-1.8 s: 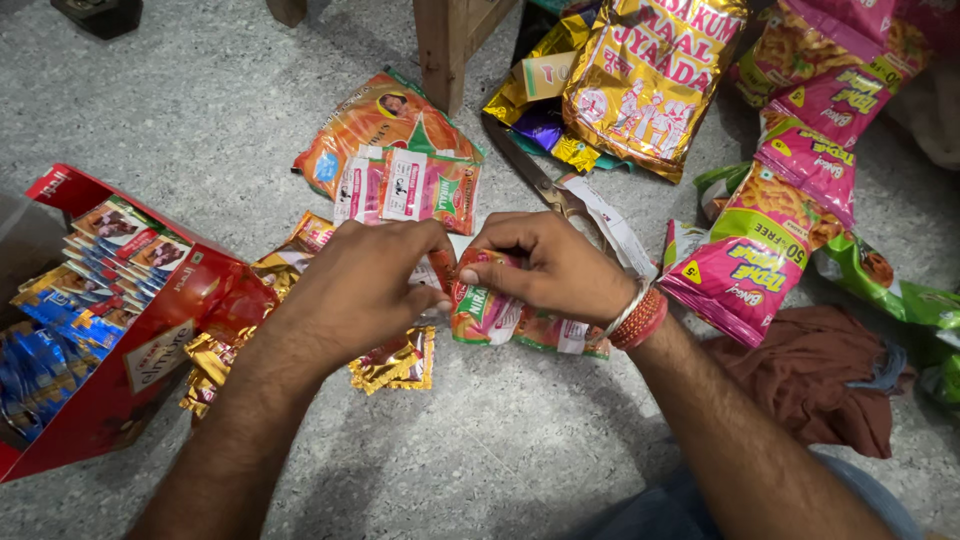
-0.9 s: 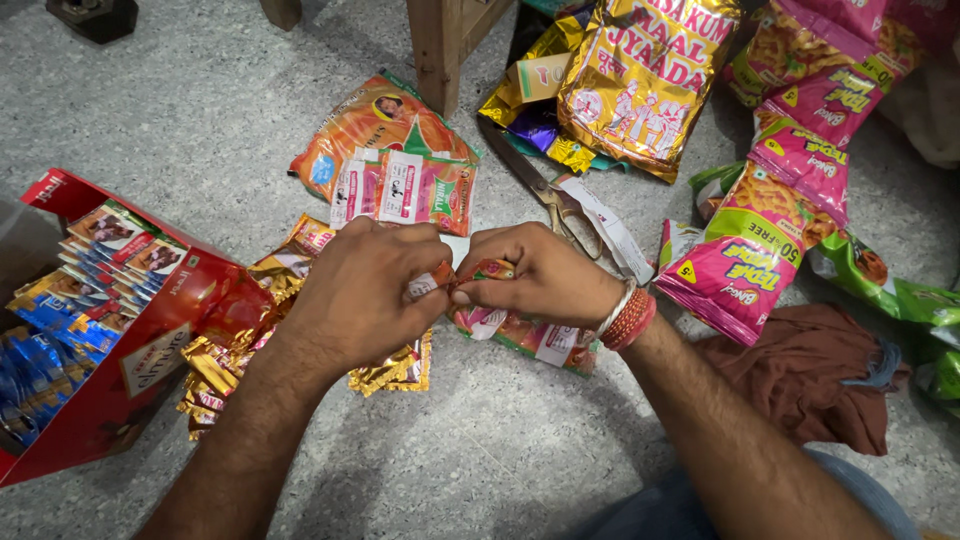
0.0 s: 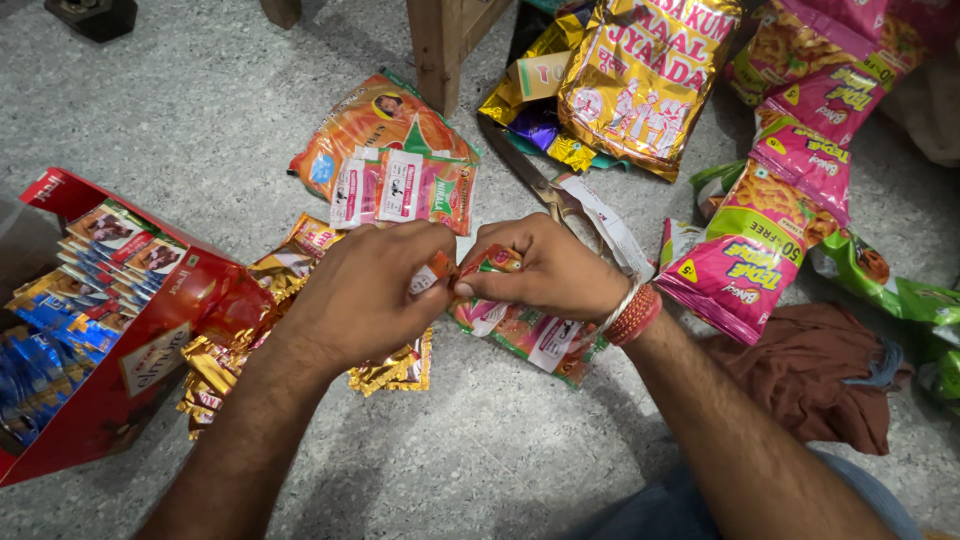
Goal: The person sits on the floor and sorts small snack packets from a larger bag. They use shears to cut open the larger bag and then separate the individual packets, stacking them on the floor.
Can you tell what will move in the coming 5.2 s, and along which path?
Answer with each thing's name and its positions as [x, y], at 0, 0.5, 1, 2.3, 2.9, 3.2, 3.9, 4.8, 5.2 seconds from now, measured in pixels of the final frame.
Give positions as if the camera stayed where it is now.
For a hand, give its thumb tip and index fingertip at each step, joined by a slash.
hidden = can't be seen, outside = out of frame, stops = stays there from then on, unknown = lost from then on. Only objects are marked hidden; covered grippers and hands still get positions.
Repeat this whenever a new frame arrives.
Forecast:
pink and orange sachet strip: [522, 322] [516, 322] [521, 323] [525, 322] [528, 315] [525, 315] [531, 311] [552, 306] [538, 302]
pink and orange sachet: [429, 274] [440, 272] [434, 280] [425, 275] [419, 270] [419, 271] [418, 271] [395, 205] [417, 200]
left hand: [448, 293]/[436, 269] [435, 286]/[428, 270] [423, 287]/[435, 280] [417, 282]/[427, 271] [413, 275]/[434, 255] [414, 271]/[440, 255] [402, 267]/[429, 256] [339, 196]/[315, 171] [482, 274]/[487, 241]
right hand: [467, 294]/[465, 290] [469, 304]/[466, 297] [467, 295]/[465, 294] [470, 291]/[467, 285] [481, 274]/[468, 273] [478, 271]/[464, 269] [482, 266]/[474, 261] [492, 258]/[497, 252] [482, 243]/[487, 235]

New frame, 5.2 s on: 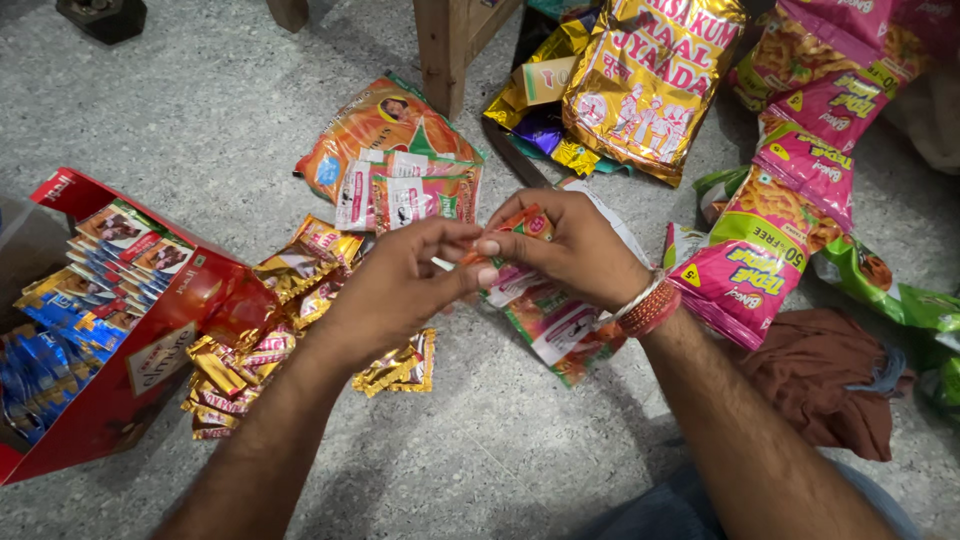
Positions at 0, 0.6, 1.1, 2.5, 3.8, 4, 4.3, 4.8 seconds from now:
pink and orange sachet strip: [543, 305] [472, 253] [501, 304] [474, 319] [463, 316] [467, 312] stops
left hand: [488, 277]/[492, 245] [397, 217]/[394, 217] [477, 292]/[484, 238] [469, 286]/[452, 288] [470, 264]/[466, 277] [469, 257]/[465, 273] [471, 252]/[462, 269] [469, 246]/[457, 263]
right hand: [487, 246]/[493, 239] [492, 255]/[499, 258] [484, 283]/[487, 266] [481, 291]/[479, 287] [489, 261]/[484, 274] [492, 253]/[489, 265] [491, 248]/[486, 262] [495, 236]/[487, 255]

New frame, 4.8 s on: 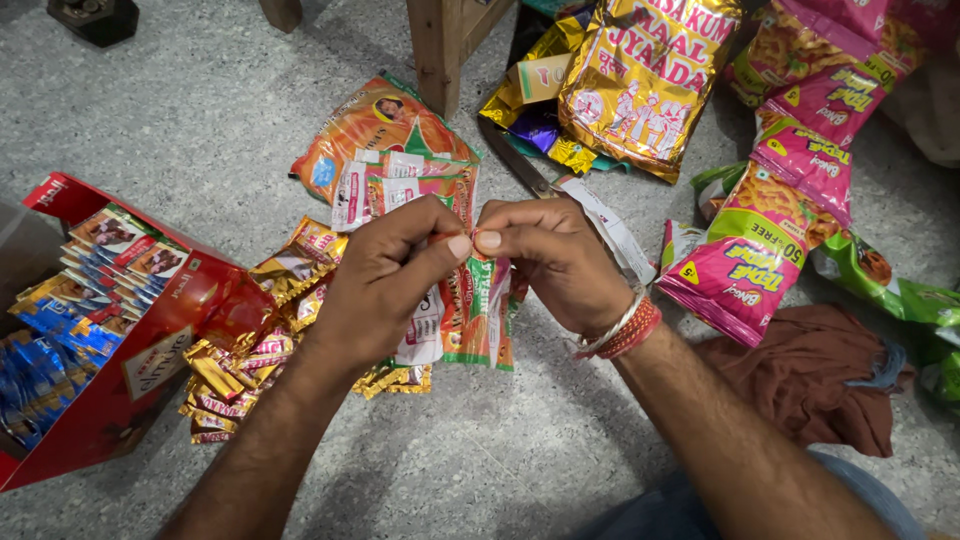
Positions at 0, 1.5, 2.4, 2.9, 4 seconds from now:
pink and orange sachet strip: [465, 307] [486, 308] [482, 312] [490, 304] [491, 302]
left hand: [463, 246]/[452, 264] [433, 279]/[434, 269] [435, 302]/[433, 298] [433, 297]/[437, 289] [432, 275]/[436, 276]
right hand: [490, 236]/[482, 255] [472, 290]/[469, 282] [466, 303]/[474, 286] [470, 314]/[473, 303] [475, 285]/[465, 286]

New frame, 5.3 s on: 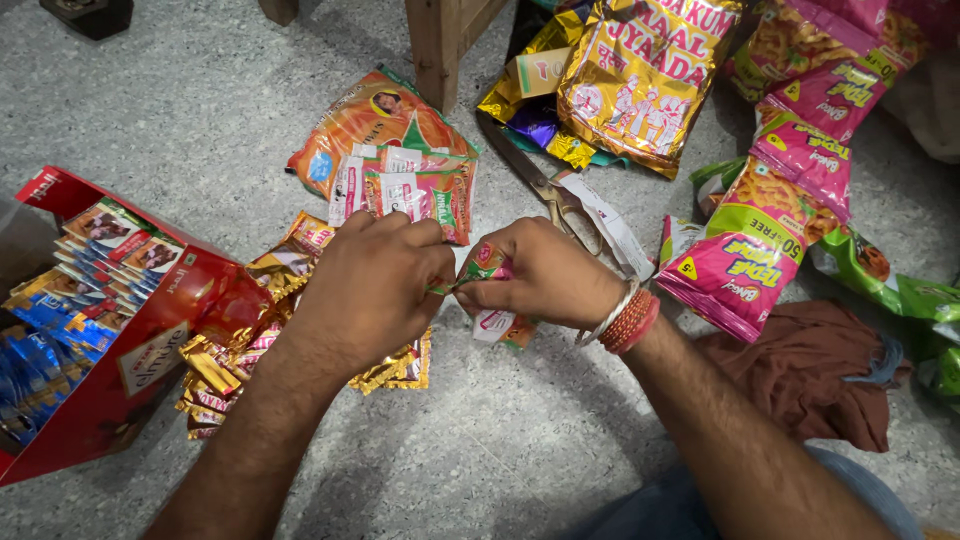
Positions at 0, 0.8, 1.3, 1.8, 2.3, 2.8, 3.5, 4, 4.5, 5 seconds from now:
pink and orange sachet strip: [492, 293] [496, 299] [498, 300] [499, 292] [522, 255] [480, 252] [438, 233] [444, 243] [477, 206] [486, 184]
pink and orange sachet: hidden hidden hidden [415, 266] [387, 249] [408, 264] [418, 273] hidden hidden hidden
left hand: [433, 298]/[437, 286] [435, 308]/[438, 290] [440, 288]/[441, 278] [433, 275]/[436, 262] [406, 227]/[406, 217] [381, 187]/[435, 190] [414, 226]/[411, 193] [426, 230]/[429, 211] [421, 233]/[416, 209] [394, 227]/[346, 185]
right hand: [469, 301]/[484, 296] [470, 300]/[464, 297] [472, 291]/[468, 292] [472, 275]/[457, 273] [493, 230]/[484, 232] [497, 205]/[483, 186] [457, 226]/[452, 208] [465, 236]/[474, 244] [502, 206]/[507, 186] [512, 184]/[512, 167]

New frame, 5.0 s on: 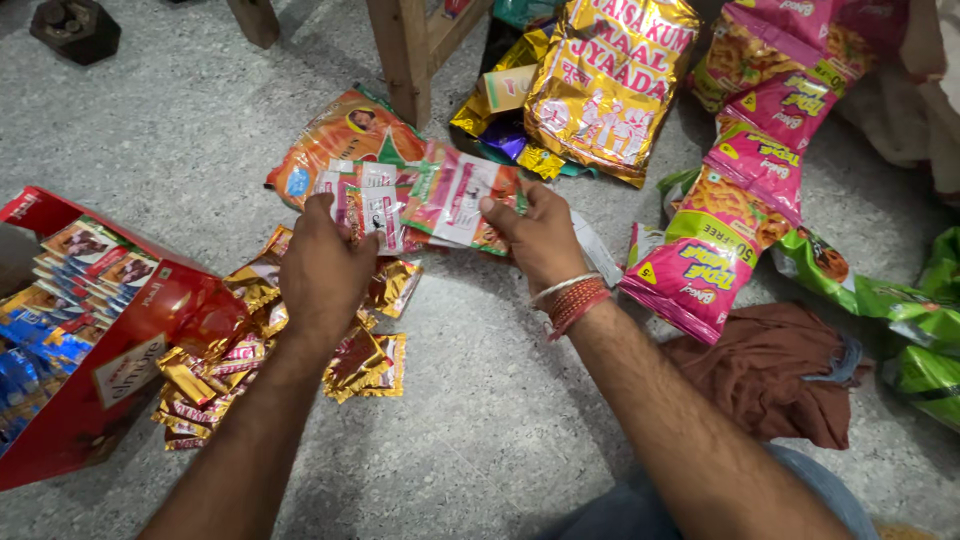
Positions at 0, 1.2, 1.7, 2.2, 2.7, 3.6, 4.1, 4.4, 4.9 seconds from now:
pink and orange sachet strip: [461, 199] [481, 174] [479, 174] [453, 191] [463, 185] [472, 181] [470, 194] [467, 195] [477, 193]
pink and orange sachet: [381, 214] [390, 196] [397, 208] [425, 236] hidden hidden hidden hidden hidden
pink and orange sachet: [333, 191] [333, 191] [333, 191] [333, 191] [333, 191] [377, 211] [434, 246] hidden hidden
left hand: [374, 242]/[326, 203] [398, 212]/[368, 184] [405, 246]/[375, 205] [386, 210]/[391, 190] [400, 208]/[411, 173] [365, 218]/[340, 192] [397, 199]/[421, 187] [392, 210]/[393, 198] [393, 243]/[382, 213]
right hand: [484, 199]/[486, 183] [506, 190]/[506, 167] [500, 185]/[495, 172] [486, 195]/[474, 189] [494, 189]/[481, 186] [498, 185]/[490, 181] [491, 190]/[484, 177] [495, 196]/[505, 186] [497, 193]/[491, 186]

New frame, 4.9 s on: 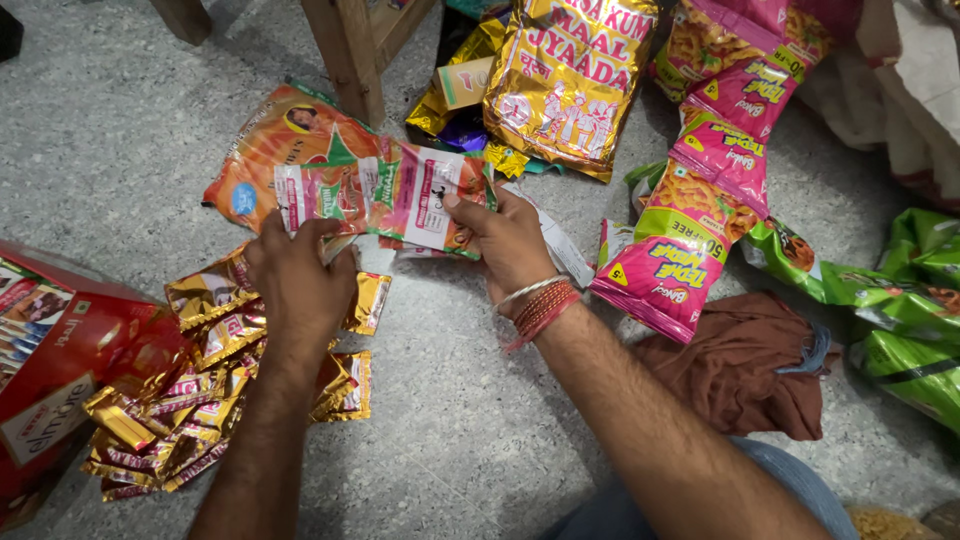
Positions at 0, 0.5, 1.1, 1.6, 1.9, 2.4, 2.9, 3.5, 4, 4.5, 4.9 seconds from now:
pink and orange sachet strip: [430, 199] [430, 178] [404, 210] [413, 229] [406, 230] [402, 231] [449, 176] [443, 174] [422, 207] [416, 228] [411, 238]
pink and orange sachet: [318, 197] [331, 180] hidden hidden hidden hidden hidden hidden hidden hidden hidden
large orange and green masala bag: [293, 152] [293, 152] [293, 152] [293, 152] [293, 152] [293, 152] [291, 164] [305, 175] [307, 174] [323, 163] [349, 177]
left hand: [347, 256]/[333, 225] [346, 219]/[339, 199] [388, 226]/[365, 184] [397, 264]/[371, 201] [399, 258]/[367, 206] [385, 253]/[359, 204] [354, 223]/[329, 185] [318, 234]/[307, 234] [313, 198]/[295, 201] [325, 198]/[310, 202] [337, 199]/[324, 201]
right hand: [452, 199]/[446, 190] [462, 181]/[443, 175] [421, 214]/[449, 145] [440, 250]/[458, 174] [445, 253]/[444, 179] [424, 252]/[432, 198] [478, 182]/[458, 183] [472, 183]/[447, 182] [448, 206]/[442, 205] [444, 220]/[430, 222] [435, 232]/[428, 230]

